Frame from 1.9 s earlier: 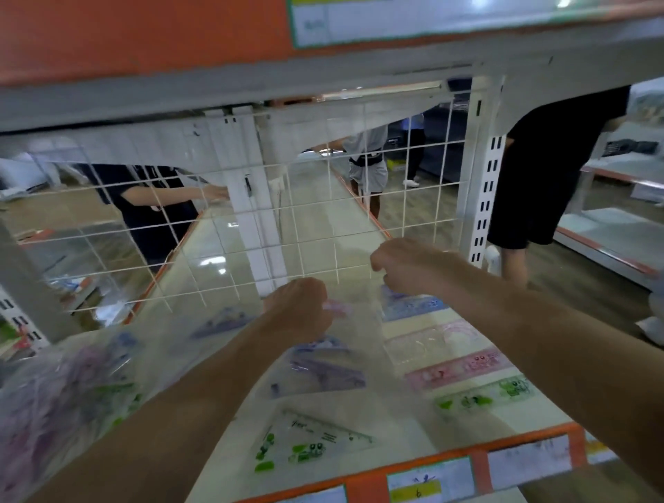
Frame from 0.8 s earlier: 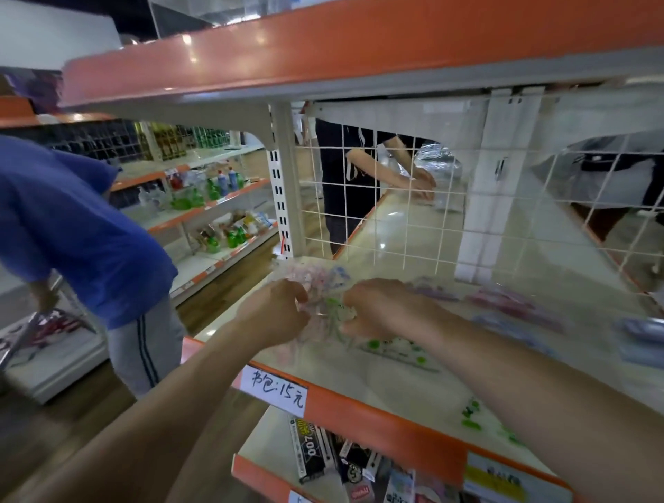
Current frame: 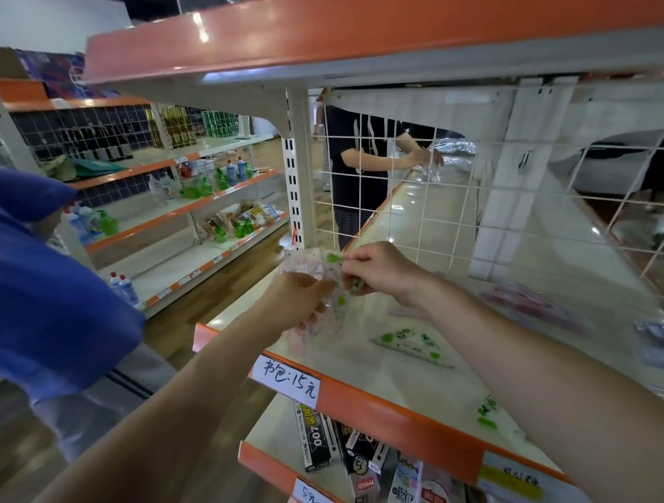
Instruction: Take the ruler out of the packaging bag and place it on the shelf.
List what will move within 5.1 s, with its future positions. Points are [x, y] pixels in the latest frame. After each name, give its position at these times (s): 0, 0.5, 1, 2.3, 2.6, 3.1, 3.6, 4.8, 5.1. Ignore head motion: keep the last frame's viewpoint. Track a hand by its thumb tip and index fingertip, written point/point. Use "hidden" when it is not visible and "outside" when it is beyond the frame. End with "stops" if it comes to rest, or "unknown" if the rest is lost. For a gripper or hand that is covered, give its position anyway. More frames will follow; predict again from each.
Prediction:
clear set square with green print: [338, 278] [303, 294] [306, 287] [411, 278] [423, 268] [416, 259] [395, 254] [411, 288] [408, 286]
clear set square with purple print: hidden hidden hidden [455, 291] [448, 294] [446, 287] [428, 279] hidden hidden
left hand: [333, 280]/[330, 299] [297, 293]/[301, 301] [300, 286]/[302, 293] [390, 291]/[407, 293] [426, 282]/[425, 290] [421, 282]/[420, 280] [378, 268]/[388, 273] [393, 289]/[395, 289] [393, 294]/[395, 293]
right hand: [344, 270]/[339, 278] [338, 313]/[335, 294] [350, 290]/[342, 290] [476, 285]/[476, 294] [475, 301]/[462, 300] [445, 305]/[446, 269] [441, 285]/[437, 262] [415, 282]/[414, 264] [401, 311]/[416, 271]

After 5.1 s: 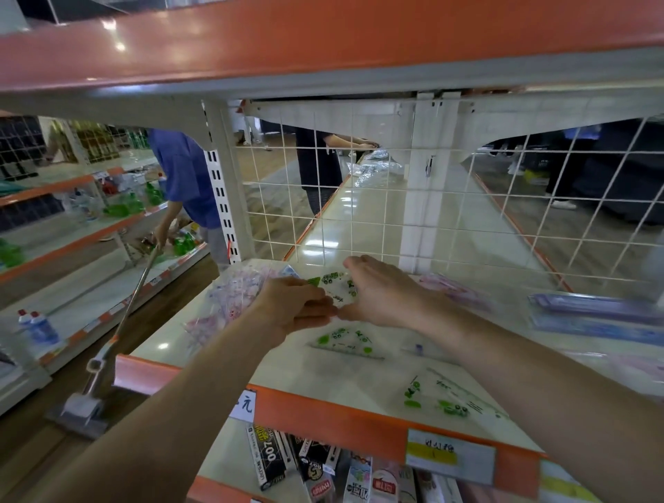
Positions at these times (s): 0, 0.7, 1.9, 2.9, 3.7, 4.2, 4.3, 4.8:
clear set square with green print: [334, 287] [336, 301] [347, 346] stops
clear straight ruler with pink print: hidden hidden hidden [270, 284] [194, 281] [228, 278] [245, 275] [327, 246]
clear set square with pink print: hidden hidden hidden hidden hidden [291, 325] [306, 316] [443, 302]
left hand: [324, 297]/[326, 295] [322, 317]/[322, 302] [223, 319]/[229, 310] [250, 292]/[252, 311] [198, 300]/[208, 305] [227, 291]/[235, 294] [242, 290]/[252, 291] [338, 274]/[335, 265]
right hand: [332, 312]/[344, 271] [346, 322]/[352, 297] [267, 318]/[273, 304] [280, 300]/[278, 305] [227, 335]/[243, 330] [283, 318]/[285, 325] [306, 312]/[306, 318] [426, 303]/[421, 306]

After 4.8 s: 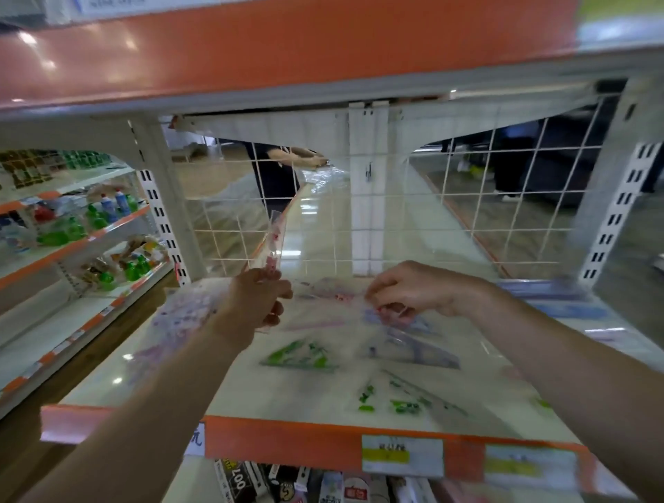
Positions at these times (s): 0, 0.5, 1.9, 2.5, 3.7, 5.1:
clear straight ruler with pink print: [273, 259] [362, 261] [498, 304] [524, 329] hidden hidden
clear set square with pink print: [379, 306] [407, 293] [396, 289] stops
left hand: [286, 286]/[283, 278] [375, 289]/[373, 290] [479, 332]/[476, 338] [498, 330]/[498, 337] [417, 313]/[411, 323] [181, 346]/[190, 351]
right hand: [374, 305]/[368, 309] [434, 309]/[423, 283] [539, 303]/[507, 281] [530, 327]/[506, 301] [490, 323]/[477, 316] [207, 348]/[225, 321]

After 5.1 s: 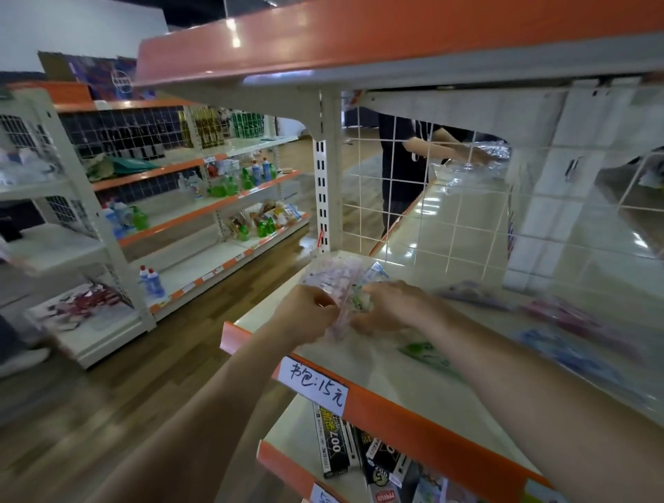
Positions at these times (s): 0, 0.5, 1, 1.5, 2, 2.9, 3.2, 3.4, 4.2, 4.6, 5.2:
long clear set square with green print: [360, 302] hidden hidden hidden [295, 273] [297, 283] [301, 277] [307, 271] [406, 272] [443, 292] [438, 286]
clear straight ruler with pink print: hidden hidden hidden hidden hidden [335, 294] [338, 299] [352, 303] [547, 327] [559, 358] [540, 367]
left hand: [331, 309]/[338, 316] [329, 310]/[335, 315] [330, 310]/[336, 315] [331, 295]/[335, 305] [299, 291]/[308, 291] [304, 305]/[310, 307] [307, 303]/[311, 308] [313, 304]/[320, 300] [423, 299]/[434, 305] [460, 320]/[463, 325] [459, 324]/[466, 316]
right hand: [349, 318]/[364, 297] [378, 306]/[375, 306] [398, 272]/[389, 275] [395, 250]/[396, 257] [335, 291]/[336, 302] [324, 317]/[336, 311] [347, 310]/[345, 321] [383, 311]/[380, 322] [593, 332]/[582, 337] [612, 381]/[607, 371] [596, 409]/[593, 377]

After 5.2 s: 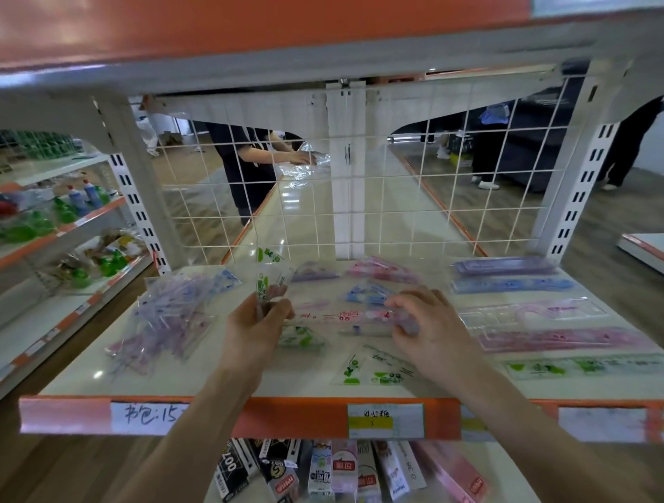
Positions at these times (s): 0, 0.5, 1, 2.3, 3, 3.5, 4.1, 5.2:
long clear set square with green print: [269, 275] [371, 261] [411, 270] [414, 291] [358, 292] [361, 302] [370, 361] [377, 371]
clear straight ruler with pink print: [342, 315] [430, 308] [538, 321] [558, 313] [558, 313] [558, 313] [558, 313] hidden
left hand: [286, 302]/[290, 294] [378, 276]/[377, 302] [416, 286]/[412, 312] [409, 292]/[411, 302] [352, 298]/[349, 301] [356, 309]/[351, 301] [311, 314]/[311, 300] [196, 336]/[197, 327]
right hand: [393, 331]/[386, 308] [434, 318]/[421, 297] [569, 329]/[549, 309] [438, 282]/[425, 269] [378, 294]/[364, 267] [372, 309]/[359, 271] [391, 366]/[399, 355] [230, 332]/[230, 314]

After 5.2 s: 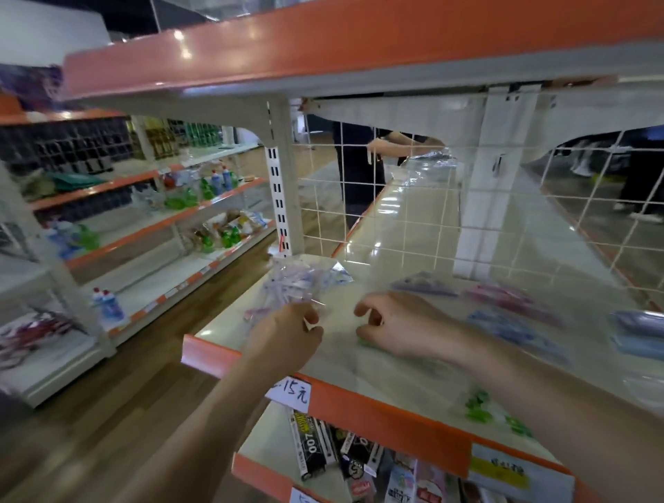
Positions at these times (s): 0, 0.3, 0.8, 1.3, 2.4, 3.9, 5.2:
clear set square with faint purple print: hidden hidden [285, 289] [279, 282] [261, 293] [397, 251] [369, 250]
clear set square with purple print: hidden hidden hidden hidden [302, 298] [423, 261] [408, 280]
left hand: [318, 322]/[317, 313] [283, 315]/[284, 314] [276, 309]/[276, 309] [282, 300]/[278, 300] [275, 310]/[270, 312] [408, 275]/[404, 267] [375, 267]/[376, 260]
right hand: [352, 327]/[351, 310] [292, 307]/[301, 285] [289, 314]/[299, 294] [296, 282]/[293, 291] [299, 316]/[316, 283] [436, 258]/[432, 242] [395, 283]/[418, 274]

